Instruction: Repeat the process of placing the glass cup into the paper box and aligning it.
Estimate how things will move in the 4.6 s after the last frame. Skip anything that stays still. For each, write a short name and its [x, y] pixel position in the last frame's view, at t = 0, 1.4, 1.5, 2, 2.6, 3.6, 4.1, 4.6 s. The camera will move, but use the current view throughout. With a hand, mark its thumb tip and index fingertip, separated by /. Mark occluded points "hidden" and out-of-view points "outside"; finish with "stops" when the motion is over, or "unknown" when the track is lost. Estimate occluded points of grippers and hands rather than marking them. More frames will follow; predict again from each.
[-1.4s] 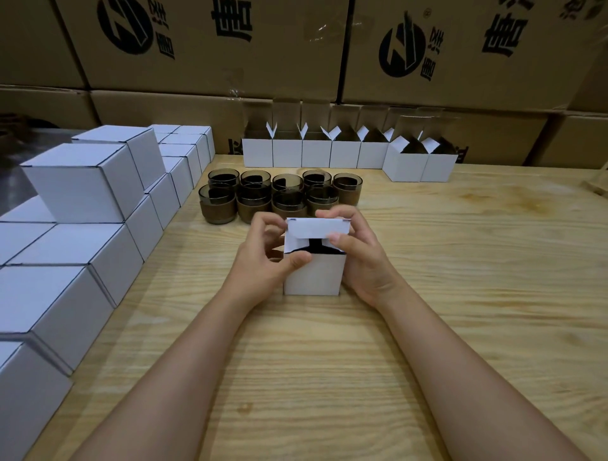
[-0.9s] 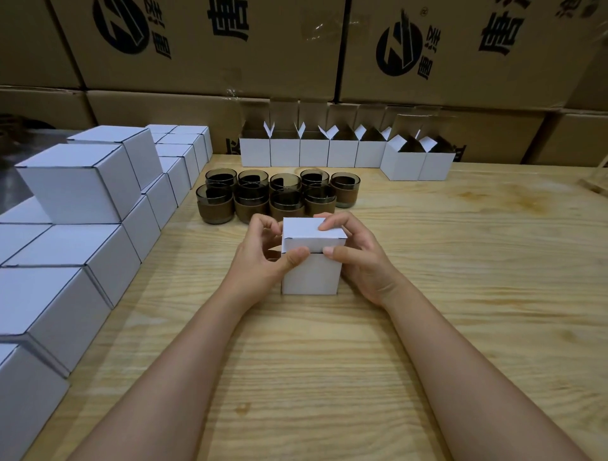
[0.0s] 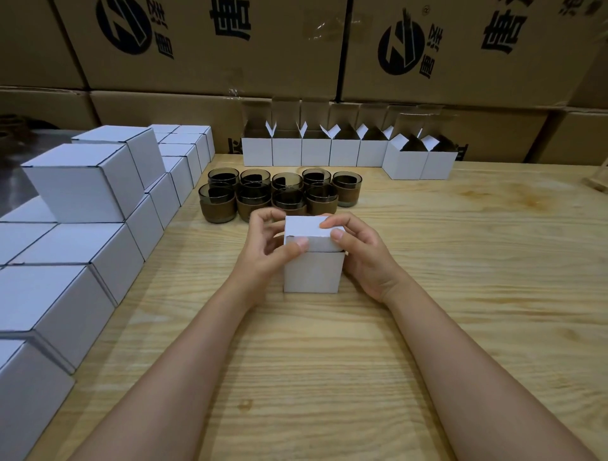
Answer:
white paper box: [313, 255] [304, 241] [283, 226] [70, 206] [67, 216] stops
white paper box: [405, 158] [405, 158] [405, 158] [405, 158] [405, 158] [405, 158] [398, 155] [331, 196]
left hand: [306, 242]/[290, 219] [312, 256]/[296, 215] [290, 241]/[278, 199] [87, 202]/[47, 151] [63, 121]/[17, 122] [280, 249]/[276, 254] [279, 251]/[276, 255] [298, 239]/[293, 210]
right hand: [328, 234]/[322, 229] [333, 224]/[324, 204] [333, 226]/[319, 212] [334, 238]/[315, 222] [335, 237]/[314, 222] [407, 169]/[406, 165] [408, 154]/[409, 158] [329, 213]/[339, 222]

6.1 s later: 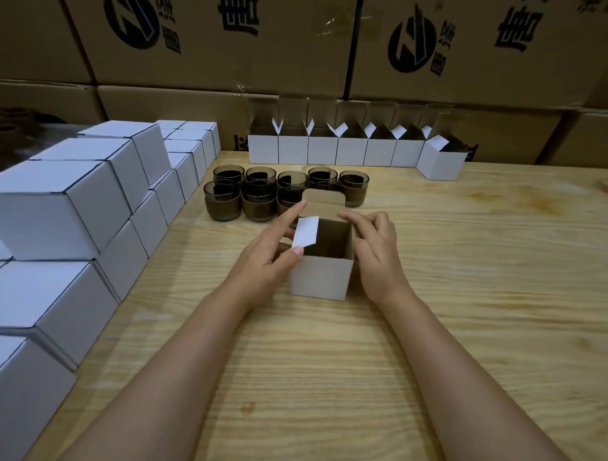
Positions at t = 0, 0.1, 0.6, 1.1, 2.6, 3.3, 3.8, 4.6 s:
white paper box: [323, 261] [322, 262] [328, 260] [336, 255] [339, 254] stops
smoky glass cup with brown sleeve: [290, 202] [290, 202] [290, 202] [290, 202] [289, 173] [337, 237] [338, 240] hidden
left hand: [299, 245]/[308, 199] [302, 246]/[316, 209] [295, 225]/[307, 210] [335, 265]/[317, 213] [334, 269]/[318, 213] [339, 267]/[323, 210] [338, 270]/[322, 209] [336, 267]/[327, 221]
right hand: [357, 236]/[340, 209] [355, 237]/[339, 211] [363, 236]/[343, 209] [369, 224]/[356, 207] [288, 166]/[281, 134] [335, 246]/[311, 222] [395, 170]/[376, 159] [353, 232]/[360, 211]

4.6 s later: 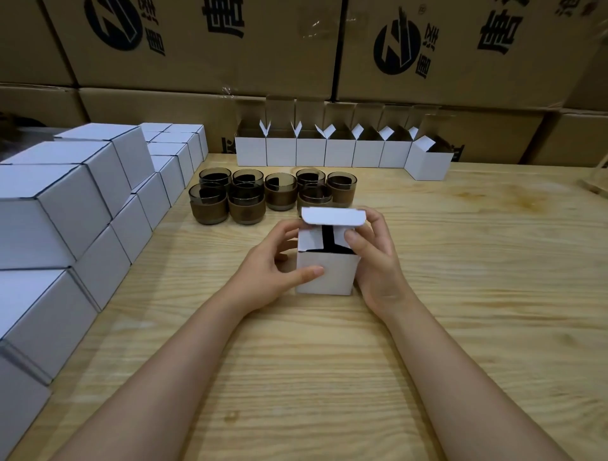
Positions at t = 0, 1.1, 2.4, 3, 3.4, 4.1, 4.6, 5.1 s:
white paper box: [328, 259] [325, 256] [31, 250] [18, 260] [7, 269] stops
left hand: [324, 269]/[313, 223] [301, 243]/[295, 237] [51, 270]/outside unknown
right hand: [340, 234]/[347, 212] [346, 241]/[340, 242] [317, 255]/[303, 232] [319, 249]/[303, 234] [321, 248]/[305, 234] [400, 195]/[389, 192] [424, 173]/[423, 174] [427, 159]/[429, 165]

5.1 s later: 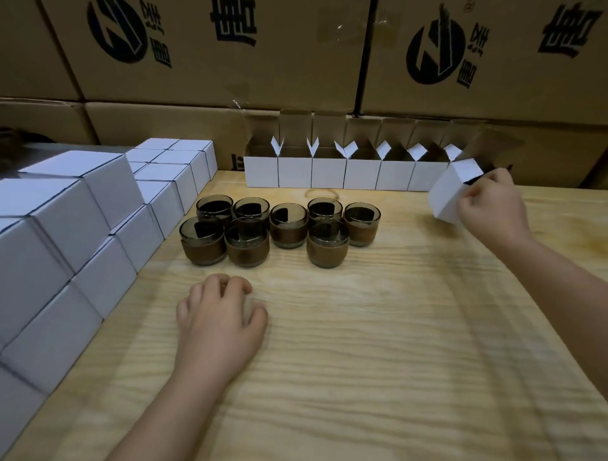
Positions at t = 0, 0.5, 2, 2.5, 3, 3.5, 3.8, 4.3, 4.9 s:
white paper box: [458, 193] [313, 309] [287, 341] [288, 341] [300, 334] [297, 353] [290, 351] [300, 344] [304, 350]
smoky glass cup with brown sleeve: [247, 243] [247, 243] [247, 243] [247, 243] [247, 243] [247, 243] [237, 256] [234, 226] [315, 293]
left hand: [260, 299]/[249, 286] [255, 280]/[259, 243] [263, 303]/[283, 262] [253, 294]/[262, 252] [304, 344]/[283, 259] [311, 349]/[284, 263] [306, 347]/[278, 261] [311, 346]/[287, 262] [310, 348]/[290, 263]
right hand: [471, 191]/[472, 198] [316, 319]/[328, 308] [344, 303]/[324, 254] [333, 295]/[320, 263] [342, 282]/[331, 252] [244, 242]/[246, 228] [237, 257]/[246, 262] [214, 221]/[236, 171] [292, 295]/[291, 256]

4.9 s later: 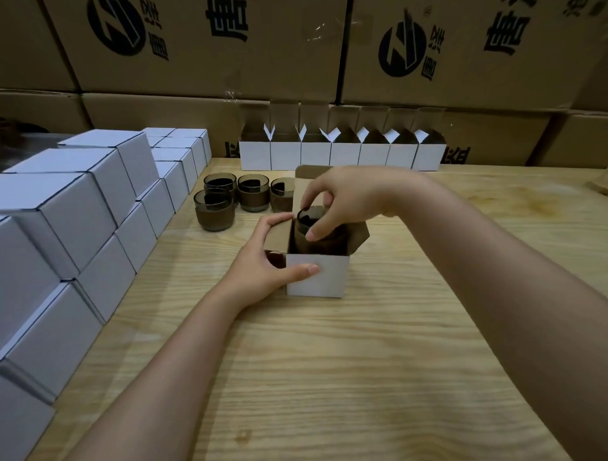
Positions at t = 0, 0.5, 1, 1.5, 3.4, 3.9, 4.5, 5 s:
white paper box: [317, 263] [317, 263] [318, 261] [318, 260] [204, 122] [152, 143] stops
white paper box: [255, 151] [255, 151] [255, 151] [255, 151] [255, 151] [255, 151] [255, 151] [238, 140]
smoky glass cup with brown sleeve: [319, 233] [317, 245] [316, 243] hidden hidden hidden hidden hidden
left hand: [319, 269]/[297, 212] [317, 268]/[297, 214] [321, 269]/[296, 209] [321, 266]/[312, 228] [294, 260]/[303, 237] [359, 349]/[360, 327] [305, 269]/[314, 257] [300, 267]/[307, 258]
right hand: [302, 232]/[297, 207] [285, 237]/[289, 230] [342, 227]/[339, 210] [334, 230]/[334, 206] [207, 133]/[236, 94] [156, 157]/[181, 124] [268, 157]/[265, 158] [261, 158]/[252, 143]

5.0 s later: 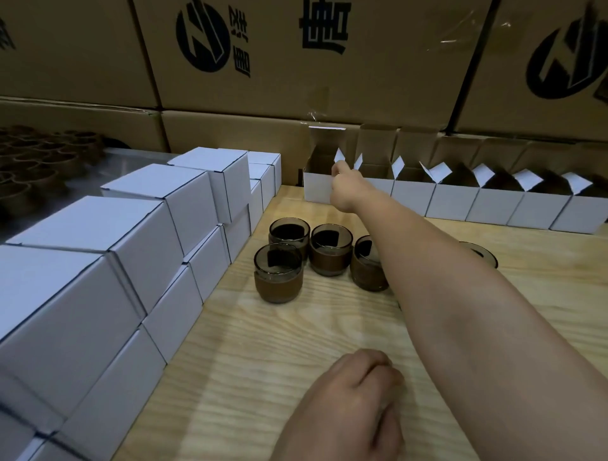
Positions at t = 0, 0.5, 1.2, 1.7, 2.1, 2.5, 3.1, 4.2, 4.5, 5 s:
white paper box: [320, 183] [317, 180] [307, 174] hidden hidden hidden hidden hidden hidden hidden
smoky glass cup with brown sleeve: [278, 274] [278, 274] [278, 274] [278, 274] [278, 274] [278, 274] [278, 274] [285, 282] [294, 311] [444, 293]
left hand: [399, 416]/[408, 389] [402, 411]/[409, 379] [400, 410]/[409, 384] [401, 401]/[406, 341] [452, 441]/[337, 277] [448, 429]/[373, 300] [433, 438]/[375, 344] [301, 268]/[286, 274] [318, 296]/[297, 304] [475, 251]/[468, 200]
right hand: [339, 196]/[331, 175] [336, 180]/[331, 177] [331, 178]/[335, 169] [376, 112]/[369, 111] [494, 350]/[476, 288] [508, 402]/[469, 372] [521, 394]/[520, 401] [513, 407]/[474, 333] [513, 404]/[473, 330] [513, 403]/[471, 328]

